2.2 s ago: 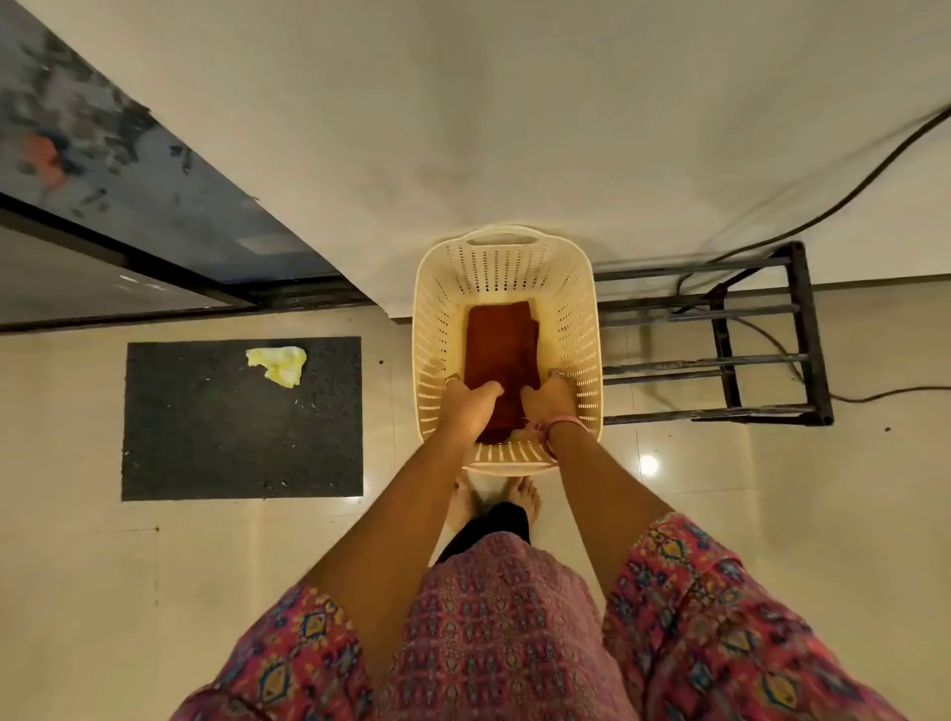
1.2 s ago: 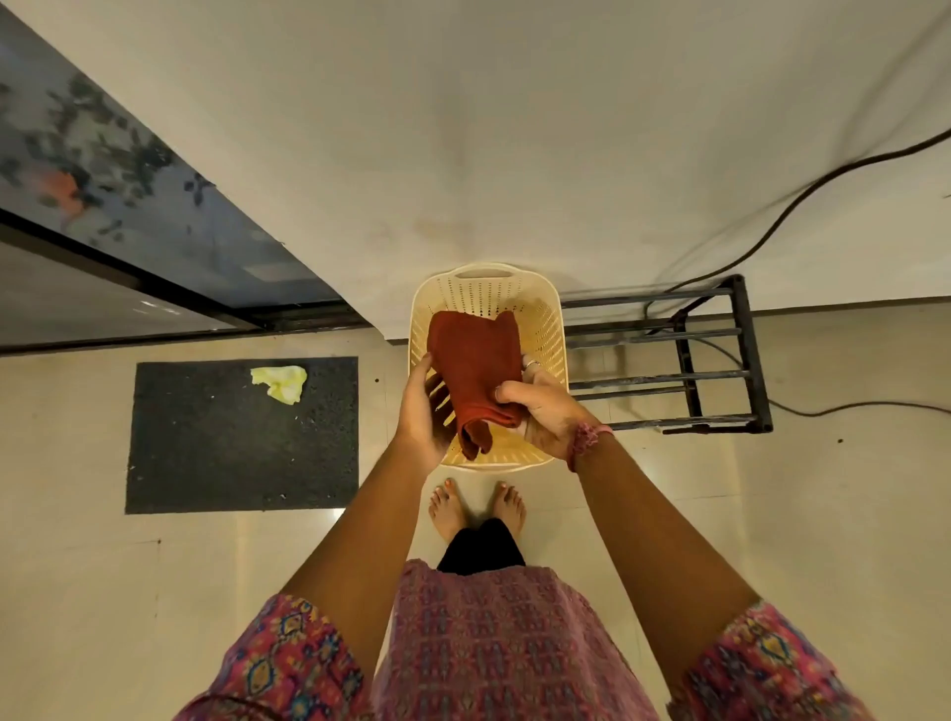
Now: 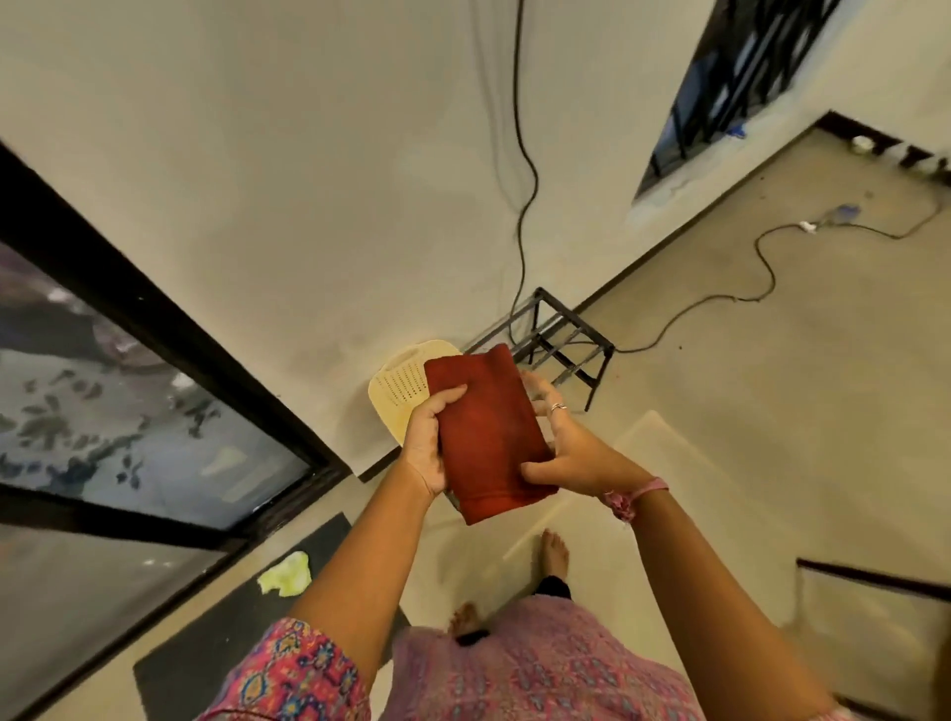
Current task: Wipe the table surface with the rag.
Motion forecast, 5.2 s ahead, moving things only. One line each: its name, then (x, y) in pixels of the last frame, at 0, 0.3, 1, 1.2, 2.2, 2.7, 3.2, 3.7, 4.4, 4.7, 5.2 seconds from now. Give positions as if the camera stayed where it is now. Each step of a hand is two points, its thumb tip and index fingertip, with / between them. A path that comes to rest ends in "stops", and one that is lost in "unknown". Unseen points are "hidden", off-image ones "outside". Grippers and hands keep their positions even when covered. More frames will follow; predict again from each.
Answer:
folded red rag: (489, 433) (603, 475) outside outside outside outside outside outside outside outside outside
left hand: (473, 390)/(481, 387) (596, 441)/(617, 443) outside outside outside outside outside outside outside outside outside
right hand: (514, 469)/(518, 375) (625, 511)/(651, 441) outside outside outside outside outside outside outside outside outside

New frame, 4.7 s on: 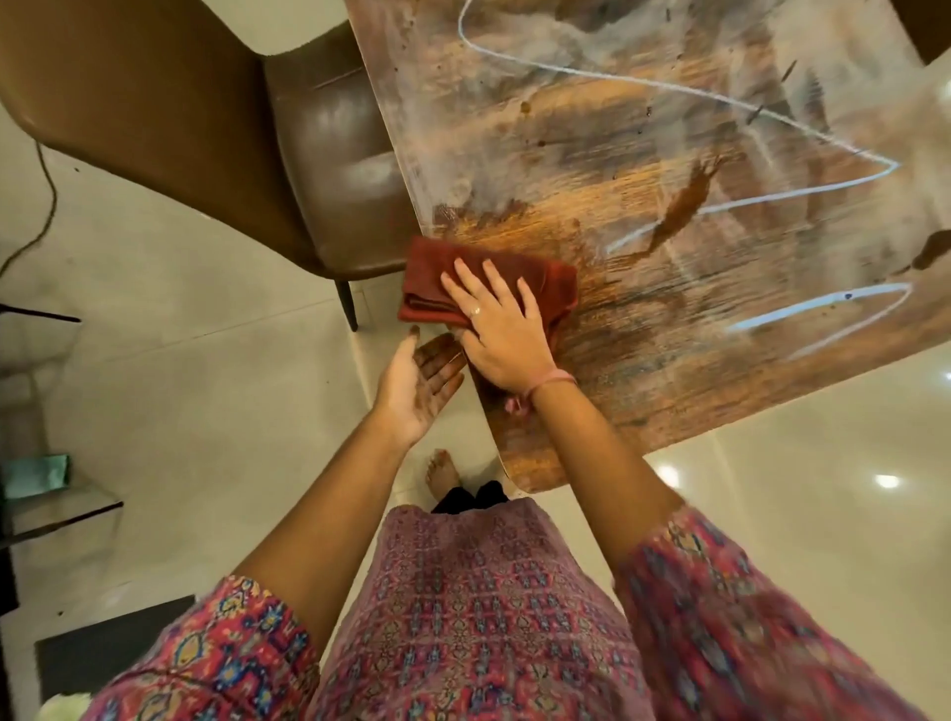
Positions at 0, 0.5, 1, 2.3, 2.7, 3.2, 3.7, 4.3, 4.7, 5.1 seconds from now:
folded red rag: (489, 288) (598, 282) (590, 375) (670, 374) (829, 299) (783, 293) (872, 322) outside (937, 147) outside
left hand: (423, 330)/(453, 335) (451, 301)/(470, 305) (476, 275)/(433, 249) (563, 297)/(531, 272) (591, 296)/(567, 268) (717, 303)/(710, 275) (766, 269)/(746, 247) (769, 254)/(755, 231) (755, 264)/(743, 241) (756, 256)/(746, 232)
right hand: (460, 327)/(446, 274) (567, 314)/(557, 266) (556, 418)/(545, 366) (648, 431)/(625, 374) (772, 311)/(788, 270) (757, 337)/(738, 286) (859, 374)/(829, 324) (939, 338)/(906, 296) (893, 178)/(896, 133) (931, 241)/(908, 200)

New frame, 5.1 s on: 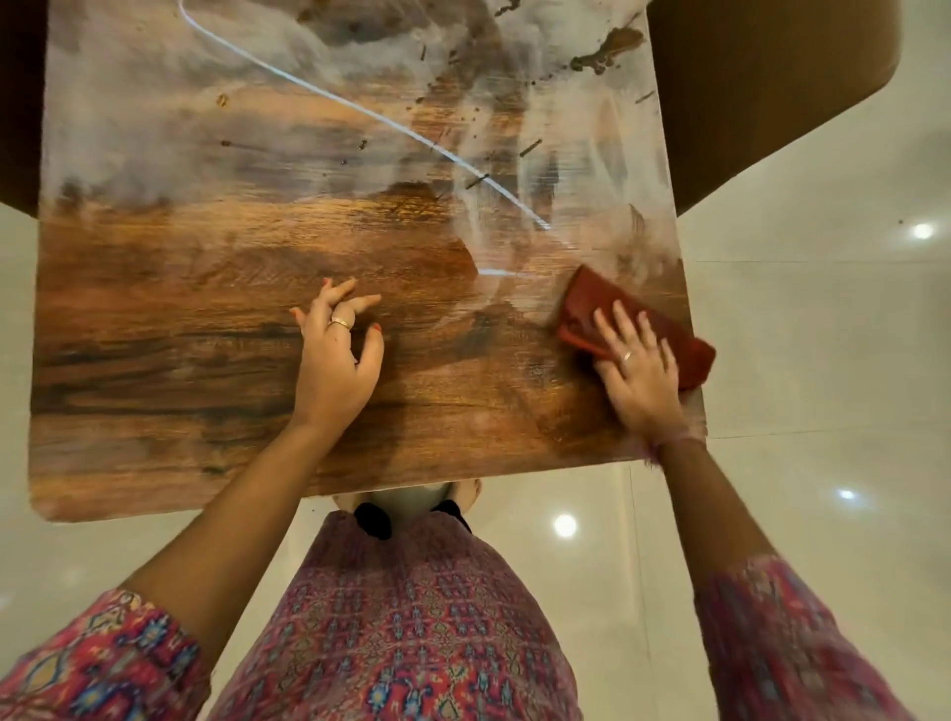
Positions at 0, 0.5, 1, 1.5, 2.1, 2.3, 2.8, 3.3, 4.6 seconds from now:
folded red rag: (635, 332) (465, 339) (540, 362) (595, 244) (498, 194) (486, 278) (614, 191) (649, 228) (677, 392)
left hand: (372, 322)/(374, 295) (347, 314)/(351, 290) (400, 328)/(394, 290) (412, 319)/(399, 278) (423, 323)/(401, 278) (423, 323)/(398, 277) (426, 324)/(404, 278) (434, 326)/(405, 277) (437, 325)/(404, 274)
right hand: (599, 357)/(597, 310) (450, 378)/(426, 330) (490, 390)/(513, 343) (560, 250)/(579, 214) (464, 211)/(464, 170) (455, 311)/(445, 266) (584, 201)/(599, 167) (617, 232)/(634, 197) (652, 390)/(671, 355)

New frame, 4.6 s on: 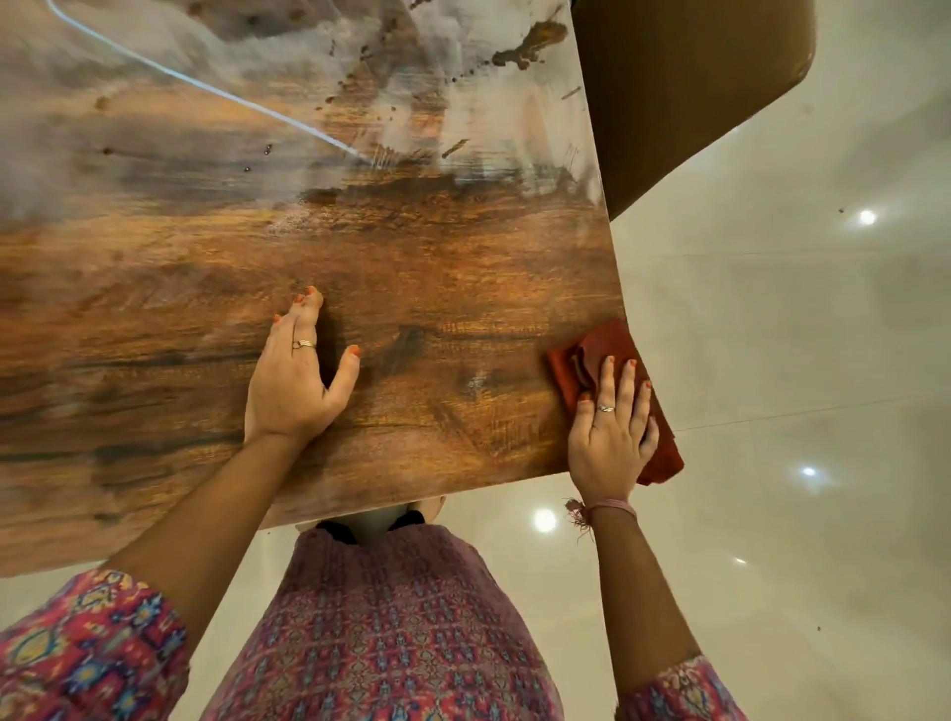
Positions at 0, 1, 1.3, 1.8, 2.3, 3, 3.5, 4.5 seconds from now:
folded red rag: (614, 403) (437, 246) (515, 196) (119, 322) (374, 151) outside outside outside
left hand: (353, 349)/(316, 295) (350, 354)/(315, 297) (308, 343)/(293, 284) outside outside outside outside outside
right hand: (588, 402)/(607, 365) (406, 284)/(398, 235) (480, 191)/(507, 159) (57, 371)/(62, 308) (331, 146)/(359, 114) outside outside outside

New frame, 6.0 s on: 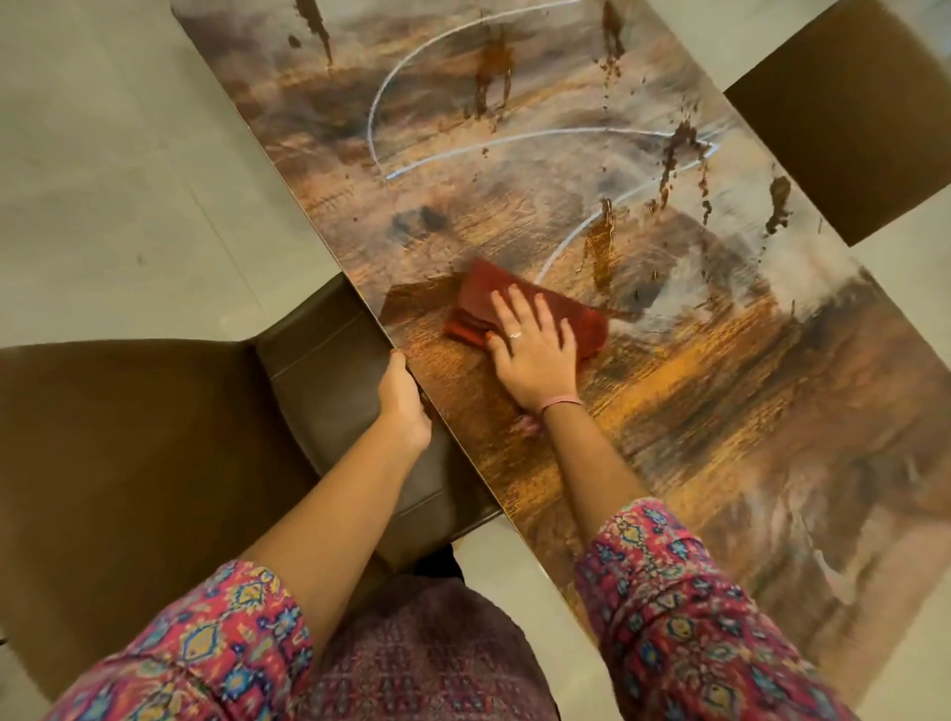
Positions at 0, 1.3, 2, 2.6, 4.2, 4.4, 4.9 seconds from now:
folded red rag: (526, 317) (691, 261) (622, 339) (422, 296) (602, 190) (554, 204) (607, 182)
left hand: (404, 348)/(432, 357) (506, 366)/(411, 374) (469, 371)/(416, 375) (338, 343)/(393, 324) (591, 309)/(574, 290) (598, 308)/(580, 292) (600, 306)/(579, 290)
right hand: (492, 337)/(496, 295) (658, 258)/(671, 231) (594, 370)/(592, 331) (397, 338)/(380, 303) (572, 202)/(570, 172) (542, 230)/(527, 201) unknown

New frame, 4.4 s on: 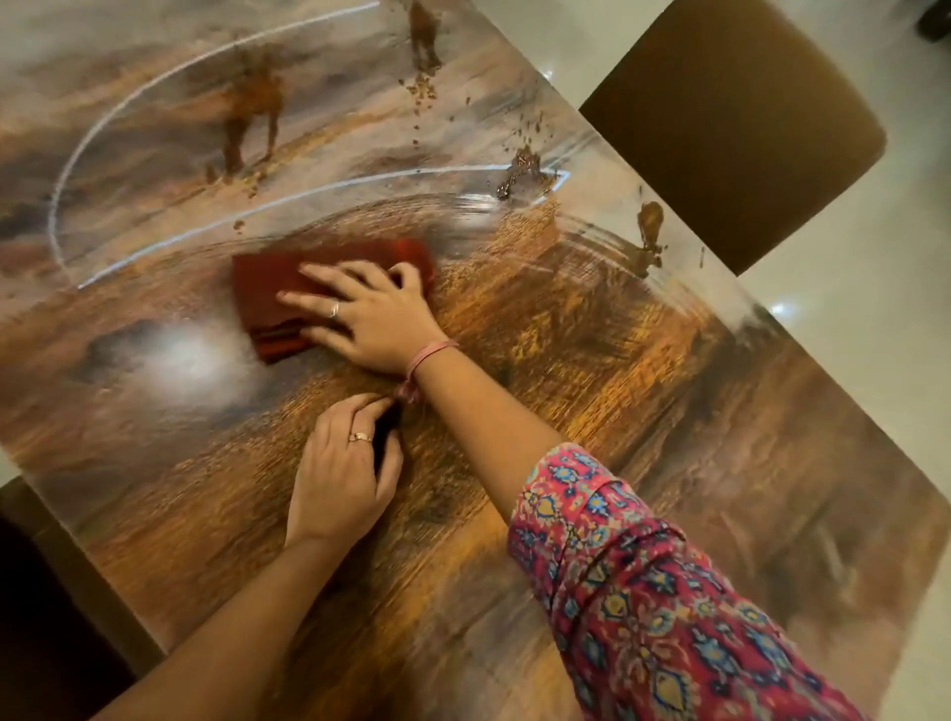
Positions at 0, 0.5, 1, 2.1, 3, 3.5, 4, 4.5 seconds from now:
folded red rag: (330, 293) (404, 252) (471, 216) (611, 262) (723, 327) (522, 154) (252, 275) (613, 196)

